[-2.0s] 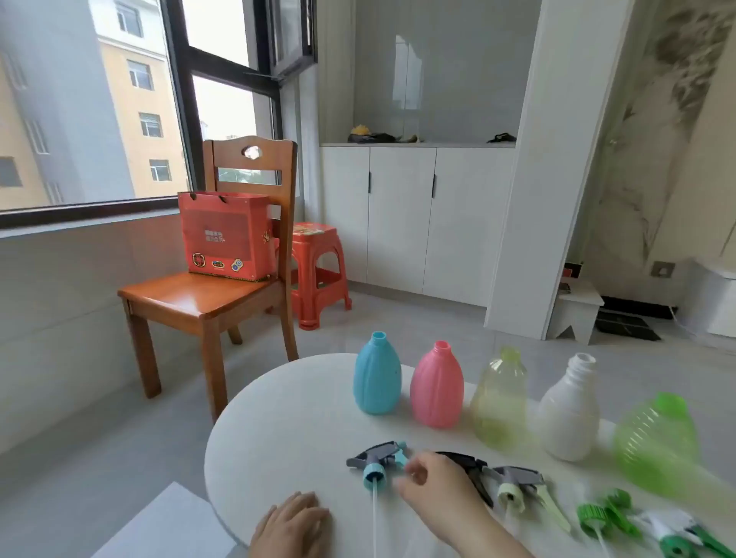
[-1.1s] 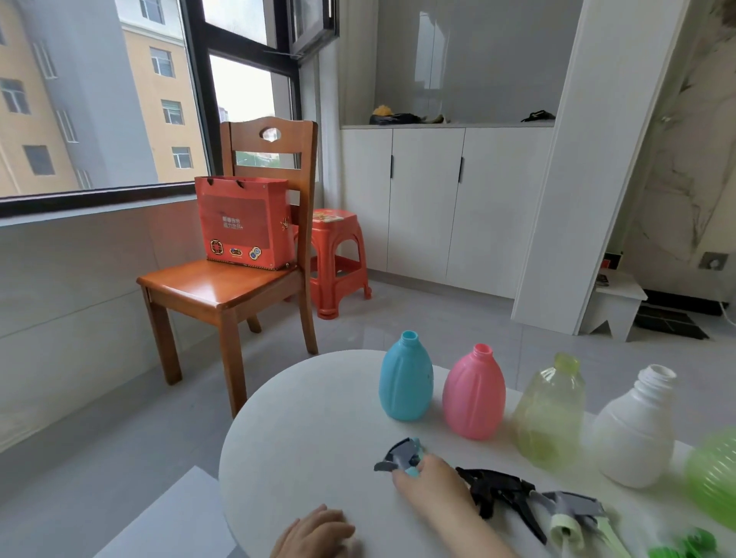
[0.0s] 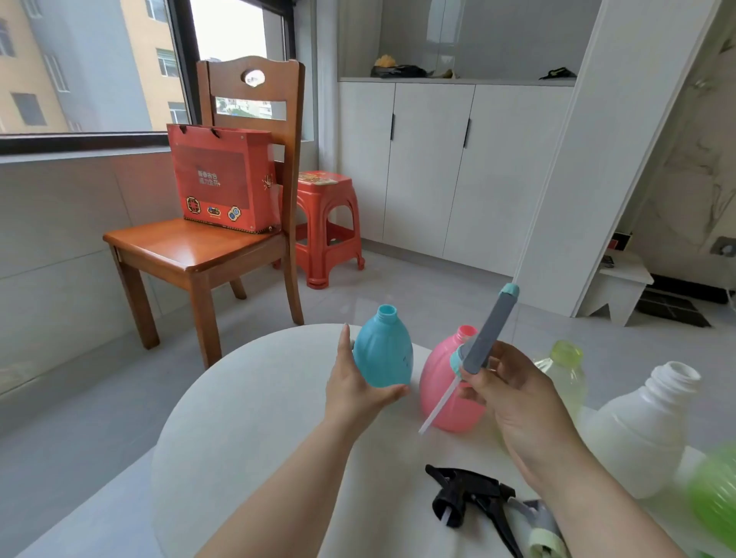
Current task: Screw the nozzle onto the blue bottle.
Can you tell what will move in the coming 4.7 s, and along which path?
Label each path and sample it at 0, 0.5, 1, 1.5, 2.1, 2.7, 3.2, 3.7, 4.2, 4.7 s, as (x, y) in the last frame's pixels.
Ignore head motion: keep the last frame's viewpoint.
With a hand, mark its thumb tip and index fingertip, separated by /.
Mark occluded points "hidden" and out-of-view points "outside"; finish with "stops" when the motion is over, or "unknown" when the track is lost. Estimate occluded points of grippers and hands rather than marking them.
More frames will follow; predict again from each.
blue bottle: (383, 351) (383, 351) (394, 366) (343, 463) (344, 457) (346, 450) (350, 451) (364, 444) (383, 435) (388, 445)
gray and blue spray nozzle: (488, 331) (502, 339) (524, 341) (540, 338) (440, 279) (350, 358) (366, 355) (384, 347) (401, 353) (397, 352)
left hand: (409, 389)/(348, 323) (404, 380)/(355, 326) (407, 322)/(399, 309) (364, 411)/(358, 401) (379, 437)/(356, 400) (360, 471)/(351, 393) (376, 475)/(346, 400) (382, 482)/(353, 394) (413, 470)/(364, 390) (407, 479)/(377, 397)
right hand: (458, 366)/(454, 354) (474, 367)/(463, 361) (480, 356)/(483, 354) (498, 346)/(499, 352) (404, 295)/(403, 298) (341, 403)/(330, 381) (334, 387)/(353, 371) (349, 380)/(371, 382) (361, 387)/(387, 384) (367, 397)/(385, 380)

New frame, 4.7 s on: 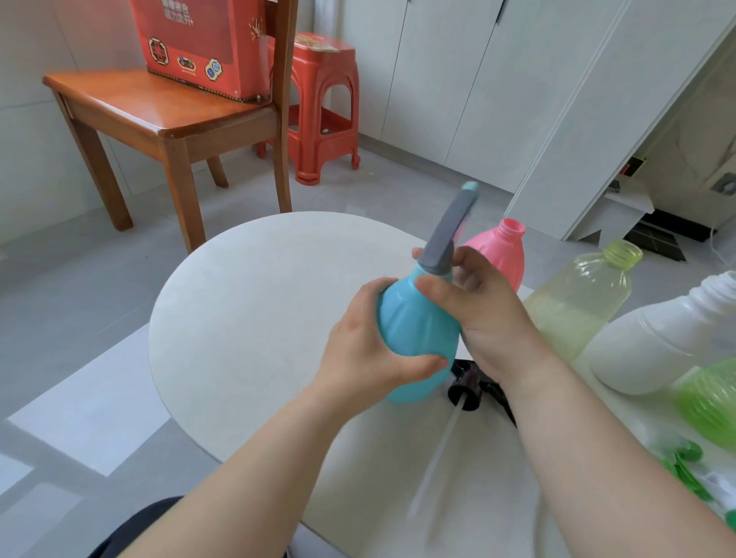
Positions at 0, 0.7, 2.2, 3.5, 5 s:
blue bottle: (417, 334) (411, 328) (409, 343) (400, 352) (408, 253)
gray and blue spray nozzle: (446, 232) (457, 234) (448, 247) (450, 249) (443, 167)
left hand: (446, 366)/(412, 284) (452, 368)/(392, 283) (423, 393)/(414, 298) (400, 394)/(396, 314) (375, 348)/(372, 303)
right hand: (405, 281)/(428, 264) (402, 263)/(434, 263) (404, 304)/(405, 279) (402, 266)/(422, 293) (413, 189)/(419, 200)

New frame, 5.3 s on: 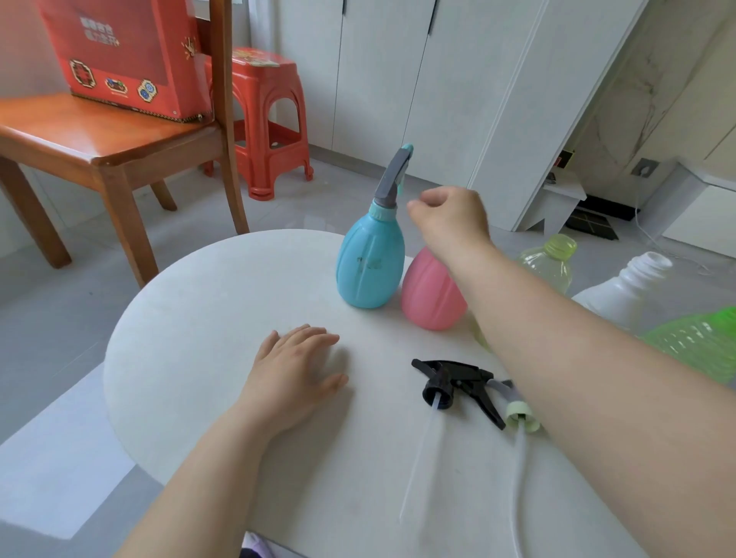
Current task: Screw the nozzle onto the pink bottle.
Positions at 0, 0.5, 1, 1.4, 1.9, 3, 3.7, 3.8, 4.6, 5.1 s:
pink bottle: (432, 290) (432, 290) (432, 290) (432, 290) (443, 283) (381, 373) (392, 363) (393, 363) (391, 371) (411, 379)
black spray nozzle: (453, 380) (435, 370) (454, 356) (542, 348) (563, 349) (596, 290) (566, 191) (508, 205) (419, 272) (441, 276)
left hand: (346, 362)/(339, 321) (346, 380)/(354, 360) (344, 382)/(355, 369) (381, 369)/(398, 350) (473, 243)/(445, 209) (426, 370)/(408, 307) (422, 427)/(398, 324) (421, 427)/(397, 323) (417, 426)/(390, 323) (405, 432)/(384, 323)
right hand: (410, 200)/(406, 218) (419, 369)/(444, 382) (447, 369)/(456, 387) (516, 386)/(516, 373) (542, 385)/(543, 368) (564, 330)/(580, 315) (526, 239)/(543, 221) (480, 262)/(492, 244) (395, 327)/(404, 307) (421, 339)/(426, 311)

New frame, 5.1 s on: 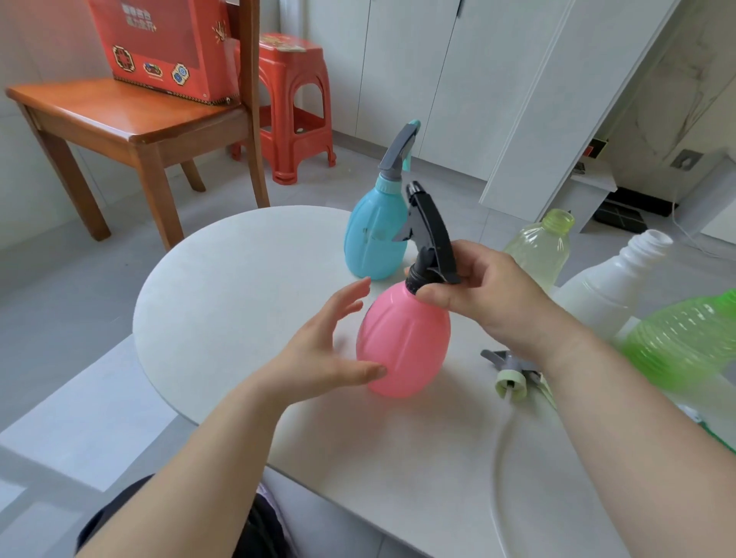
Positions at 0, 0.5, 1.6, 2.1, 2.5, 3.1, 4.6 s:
pink bottle: (404, 339) (409, 333) (421, 330) (422, 331) (415, 331) (428, 333) (425, 337)
black spray nozzle: (429, 237) (438, 235) (463, 237) (447, 230) (442, 239) (456, 240) (449, 244)
left hand: (389, 377)/(378, 282) (416, 379)/(398, 289) (439, 378)/(411, 290) (423, 373)/(412, 292) (422, 381)/(410, 278) (427, 381)/(416, 280) (432, 384)/(421, 287)
right hand: (407, 293)/(411, 265) (410, 285)/(428, 261) (412, 274)/(445, 269) (412, 279)/(424, 262) (406, 297)/(414, 270) (445, 296)/(422, 268) (403, 298)/(409, 283)

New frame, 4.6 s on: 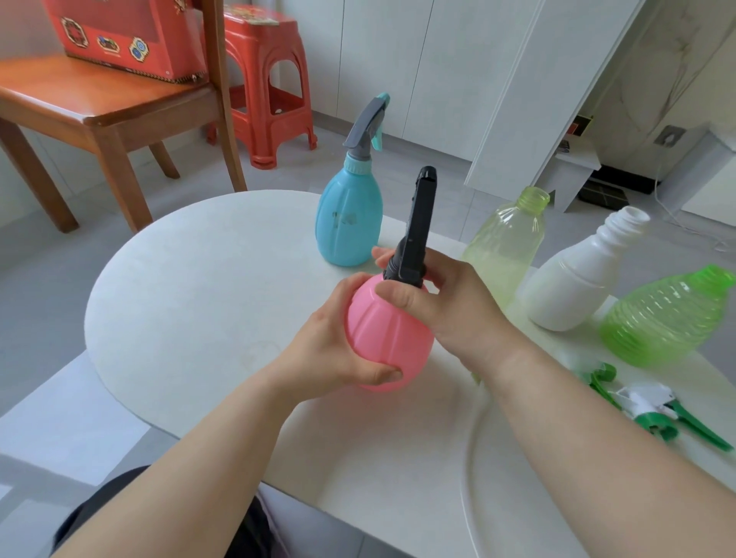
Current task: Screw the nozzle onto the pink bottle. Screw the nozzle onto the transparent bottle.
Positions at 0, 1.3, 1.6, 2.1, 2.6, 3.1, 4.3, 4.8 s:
pink bottle: (389, 329) (419, 247) (419, 245) (411, 243) (422, 244) stops
black spray nozzle: (415, 228) (474, 157) (462, 156) (443, 150) (459, 151) (457, 158) stops
gray and pale green spray nozzle: (493, 354) (493, 354) (493, 354) (493, 354) (493, 354) (493, 354) (632, 321) (692, 350)
left hand: (399, 377)/(389, 274) (366, 340)/(367, 305) (369, 346)/(370, 307) (373, 352)/(372, 311) (373, 353)/(374, 312) (372, 353)/(373, 314) (368, 373)/(368, 351) (548, 233)/(513, 173)
right hand: (368, 286)/(374, 271) (423, 173)/(434, 186) (422, 178)/(433, 186) (406, 176)/(431, 191) (420, 173)/(447, 192) (432, 183)/(464, 204) (626, 323)/(602, 330) (672, 347)/(656, 344)

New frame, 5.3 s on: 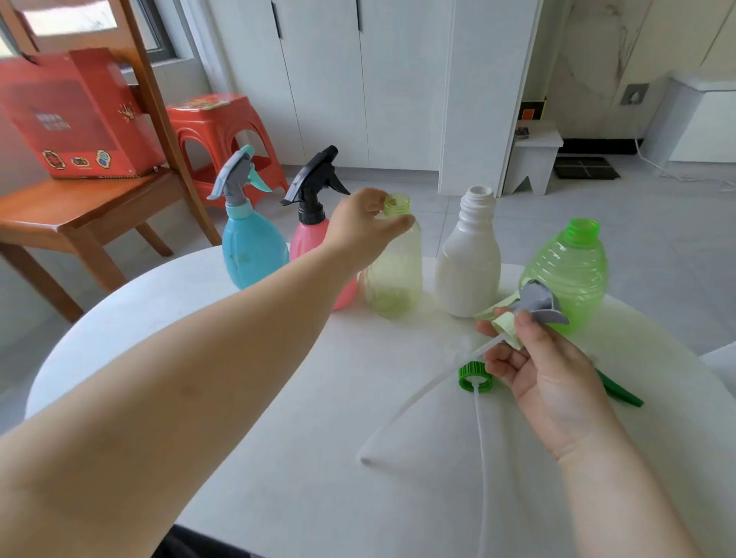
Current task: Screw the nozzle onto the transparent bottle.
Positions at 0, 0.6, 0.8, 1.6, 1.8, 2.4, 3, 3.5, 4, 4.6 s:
transparent yellowish bottle: (391, 262) (257, 328) (249, 342) (282, 332) (290, 334) (294, 334) (300, 343) (312, 346) (327, 341) (332, 341)
gray and pale green spray nozzle: (530, 309) (514, 298) (485, 253) (367, 126) (268, 148) (205, 229) (214, 239) (228, 239) (257, 236) (262, 236)
left hand: (410, 215)/(395, 199) (236, 288)/(218, 266) (223, 298)/(200, 277) (270, 373)/(231, 316) (279, 376)/(234, 320) (280, 378)/(241, 314) (258, 389)/(245, 309) (276, 393)/(264, 307) (301, 388)/(271, 307) (309, 389)/(285, 304)
right hand: (519, 321)/(498, 314) (501, 294)/(487, 297) (476, 234)/(458, 242) (352, 114)/(343, 130) (255, 171)/(245, 174) (207, 276)/(201, 274) (215, 293)/(212, 280) (228, 298)/(226, 285) (247, 291)/(255, 273) (253, 293)/(260, 274)

